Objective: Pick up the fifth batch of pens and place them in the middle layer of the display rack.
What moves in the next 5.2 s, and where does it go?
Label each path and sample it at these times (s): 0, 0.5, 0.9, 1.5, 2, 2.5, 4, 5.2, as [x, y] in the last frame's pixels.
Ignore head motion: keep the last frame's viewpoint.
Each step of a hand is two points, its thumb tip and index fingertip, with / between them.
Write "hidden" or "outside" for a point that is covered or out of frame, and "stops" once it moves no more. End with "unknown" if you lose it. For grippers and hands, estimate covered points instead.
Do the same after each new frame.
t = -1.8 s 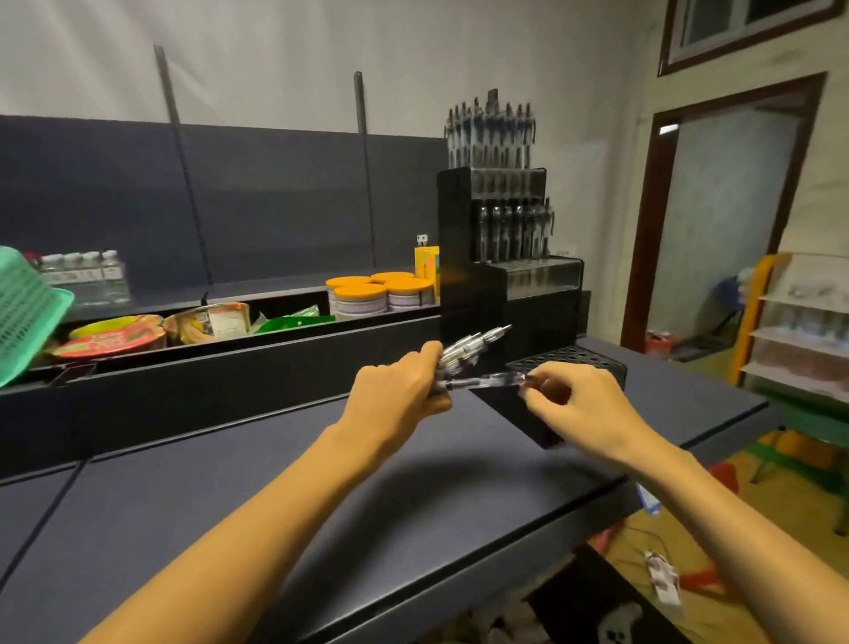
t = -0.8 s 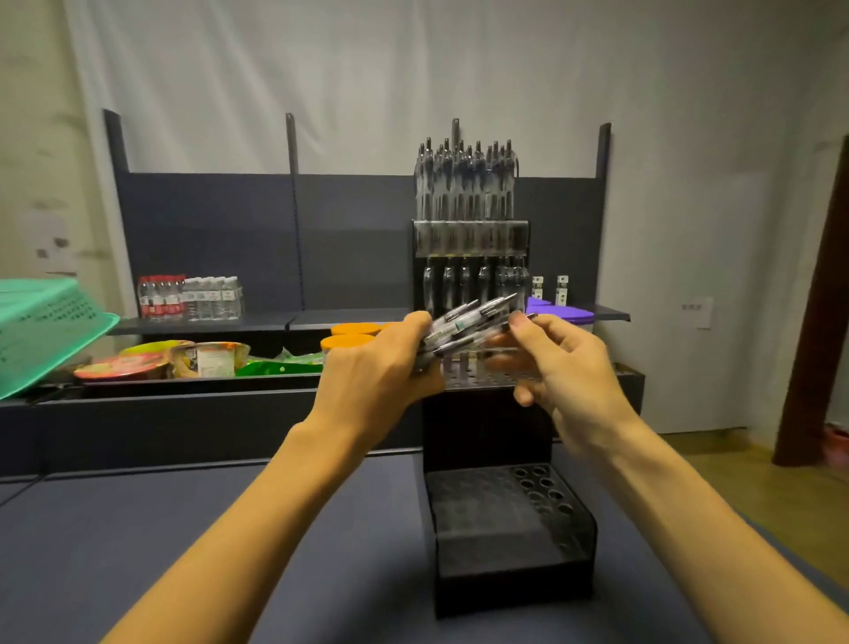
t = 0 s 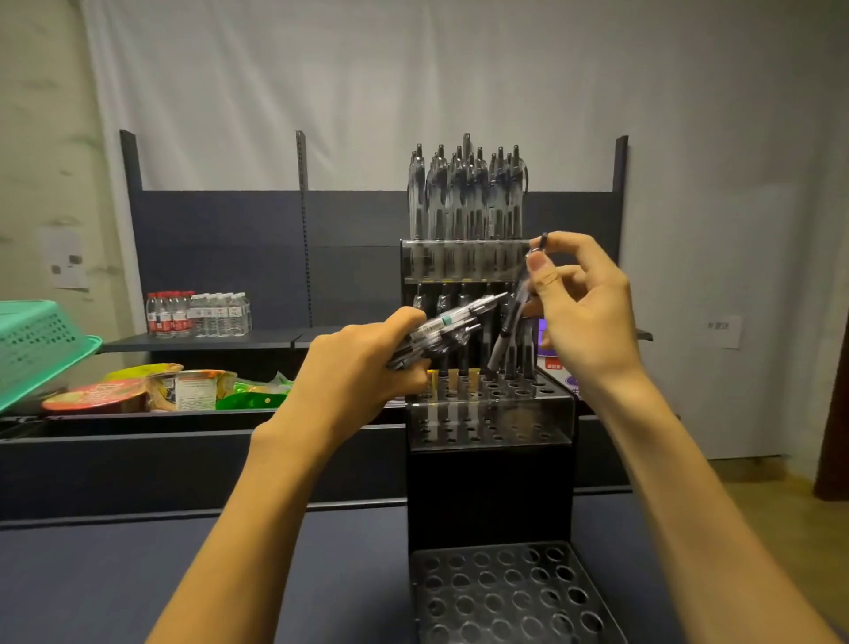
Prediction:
bunch of black and clear pens: [438, 333] [414, 330] [420, 331] [415, 339] [406, 333] [406, 335] [408, 332] [384, 331]
black and clear gel pen: [516, 305] [489, 347] hidden hidden hidden hidden hidden hidden
black and clear gel pen: hidden [426, 315] [432, 314] [472, 295] [540, 285] [485, 322] hidden hidden
black and clear gel pen: hidden hidden hidden hidden hidden hidden [423, 319] [493, 315]
left hand: [429, 362]/[426, 319] [412, 357]/[409, 315] [414, 361]/[410, 319] [416, 364]/[413, 317] [407, 359]/[400, 314] [408, 362]/[403, 316] [409, 358]/[403, 313] [388, 349]/[384, 311]
right hand: [536, 251]/[532, 241] [491, 288]/[491, 272] [483, 296]/[472, 286] [549, 236]/[539, 249] [620, 219]/[611, 229] [520, 254]/[517, 259] [458, 293]/[452, 282] [546, 234]/[540, 237]

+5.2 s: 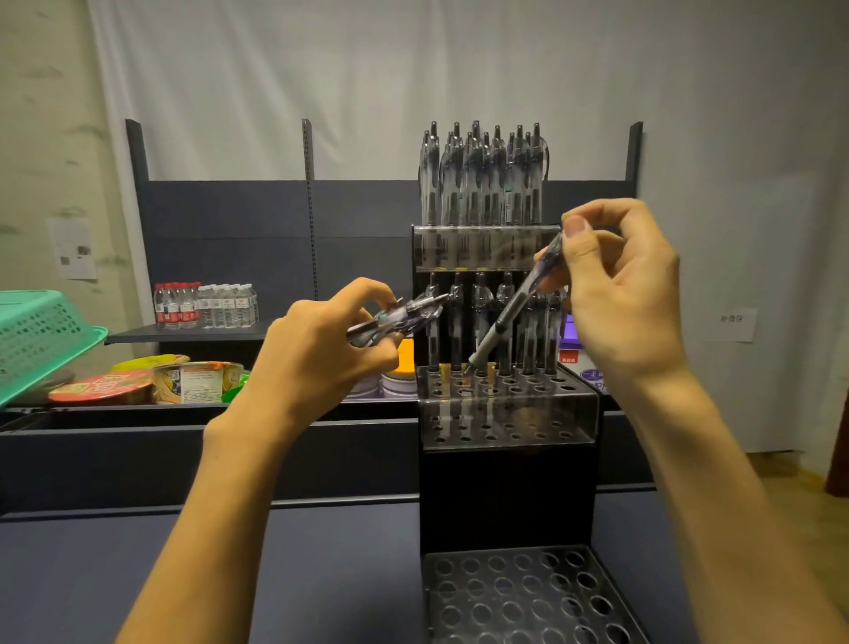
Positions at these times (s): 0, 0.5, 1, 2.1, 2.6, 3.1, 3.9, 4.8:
bunch of black and clear pens: [395, 321] [401, 319] [397, 318] [387, 315] [392, 303] [386, 301] [381, 289] [427, 315]
black and clear gel pen: [513, 305] [470, 318] [456, 333] hidden hidden hidden hidden hidden
black and clear gel pen: hidden hidden hidden [482, 282] [483, 296] [444, 310] [434, 323] hidden
black and clear gel pen: hidden hidden hidden hidden hidden hidden [402, 276] [462, 300]
left hand: [400, 341]/[396, 301] [401, 342]/[399, 302] [399, 340]/[396, 301] [401, 331]/[391, 294] [397, 325]/[387, 282] [395, 321]/[384, 283] [383, 305]/[371, 272] [449, 328]/[440, 282]
right hand: [573, 216]/[566, 220] [481, 233]/[475, 234] [460, 275]/[451, 255] [574, 218]/[561, 227] [531, 198]/[523, 208] [447, 224]/[452, 222] [423, 246]/[418, 244] [478, 272]/[484, 277]

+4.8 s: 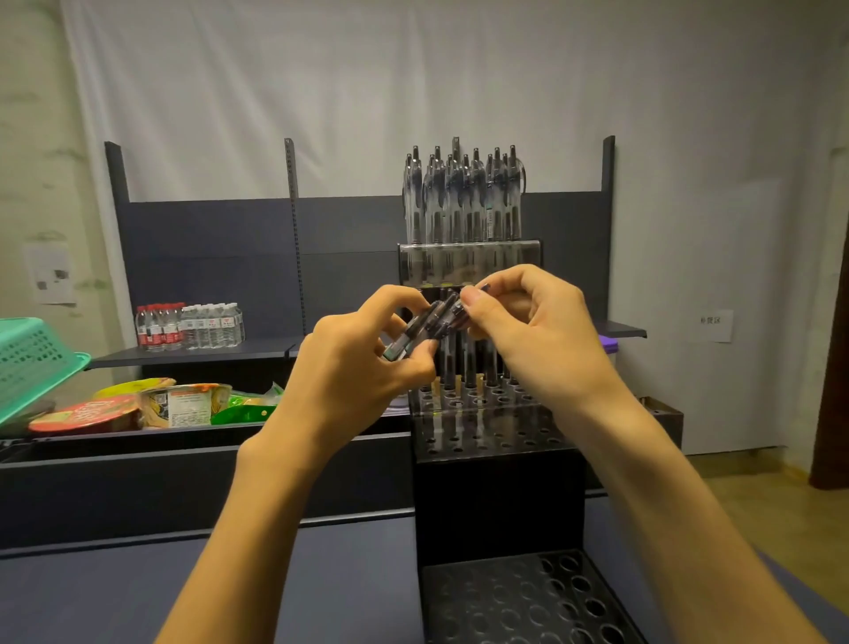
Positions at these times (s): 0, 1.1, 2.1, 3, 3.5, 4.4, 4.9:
bunch of black and clear pens: [415, 331] [418, 338] [432, 343] [421, 348] hidden hidden hidden
black and clear gel pen: [448, 316] [563, 325] [548, 355] [548, 355] [548, 355] [548, 355] hidden
black and clear gel pen: hidden hidden [450, 333] [547, 314] [557, 313] [520, 341] hidden
left hand: [437, 342]/[427, 299] [436, 351]/[426, 310] [453, 358]/[446, 315] [450, 359]/[442, 317] [436, 354]/[440, 332] [436, 352]/[439, 333] [457, 365]/[453, 343]
right hand: [462, 288]/[468, 293] [584, 244]/[576, 235] [496, 300]/[491, 307] [596, 219]/[592, 228] [592, 227]/[589, 231] [515, 277]/[511, 279] [446, 346]/[445, 350]

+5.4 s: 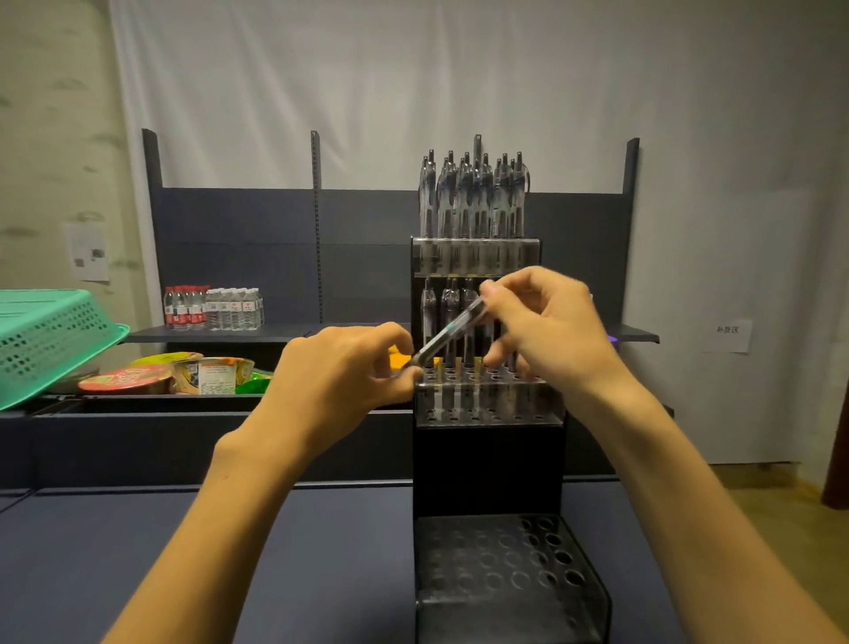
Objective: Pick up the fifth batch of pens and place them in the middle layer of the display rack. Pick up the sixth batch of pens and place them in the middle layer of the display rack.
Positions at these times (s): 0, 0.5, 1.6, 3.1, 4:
black and clear gel pen: [446, 335] [520, 312] [490, 345] hidden hidden
left hand: [424, 371]/[410, 351] [394, 388]/[385, 373] [393, 393]/[384, 395] outside outside
right hand: [487, 282]/[486, 298] [545, 233]/[550, 241] [487, 292]/[496, 284] outside outside

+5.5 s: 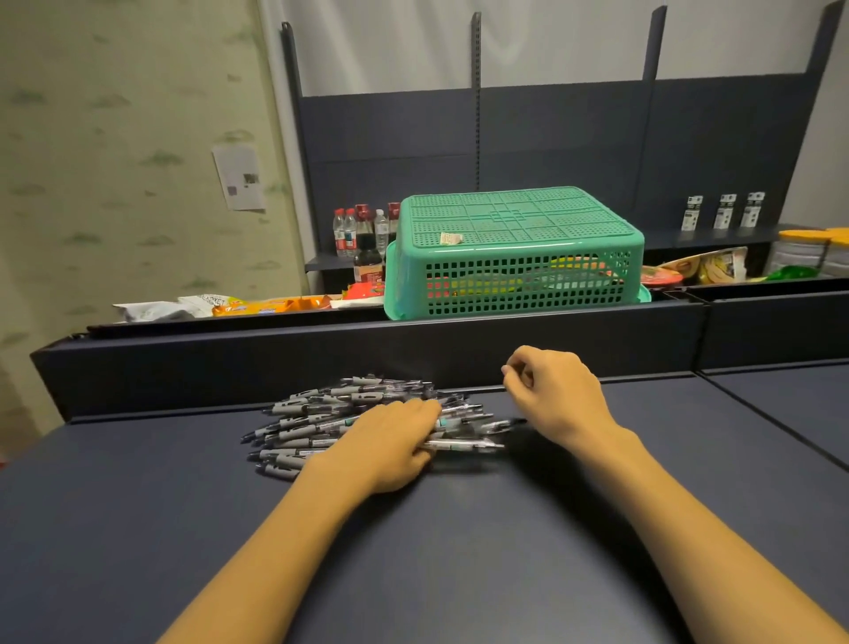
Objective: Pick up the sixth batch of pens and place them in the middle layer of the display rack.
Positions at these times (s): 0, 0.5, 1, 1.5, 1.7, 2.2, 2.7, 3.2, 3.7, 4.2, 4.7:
bunch of black and clear pens: [418, 438] [359, 452] [332, 464] [339, 473] [368, 458] [629, 399] outside outside outside outside outside
left hand: [430, 442]/[426, 427] [354, 426]/[387, 389] [330, 489]/[331, 449] [314, 513]/[299, 484] [348, 494]/[337, 465] [598, 420]/[579, 397] outside outside outside outside outside
right hand: [505, 362]/[508, 367] [516, 351]/[520, 354] [484, 369]/[491, 374] [501, 384]/[506, 387] [528, 388]/[533, 390] [793, 400]/[791, 402] outside outside outside outside outside

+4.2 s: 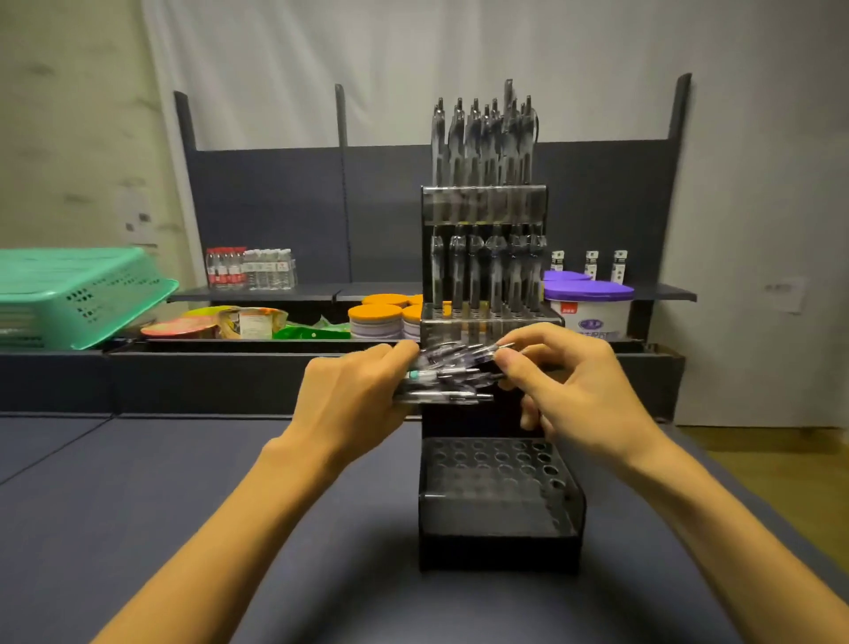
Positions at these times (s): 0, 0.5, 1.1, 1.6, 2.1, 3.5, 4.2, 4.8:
bunch of black and clear pens: [442, 373] [437, 302] [419, 276] [417, 269] [420, 274] [399, 270] [403, 267] [408, 267]
black and clear gel pen: [464, 356] [485, 273] [517, 248] [486, 270] [473, 283] hidden hidden hidden
black and clear gel pen: hidden hidden hidden hidden hidden [498, 256] [456, 275] hidden
left hand: [419, 381]/[408, 366] [426, 325]/[418, 297] [404, 306]/[405, 278] [403, 302]/[401, 275] [405, 305]/[408, 277] [393, 305]/[394, 281] [396, 302]/[395, 279] [412, 304]/[408, 272]
right hand: [499, 355]/[494, 352] [544, 239]/[535, 249] [565, 175]/[557, 176] [494, 208]/[497, 197] [475, 235]/[475, 210] [544, 187]/[540, 198] [455, 229]/[450, 212] [446, 258]/[446, 264]

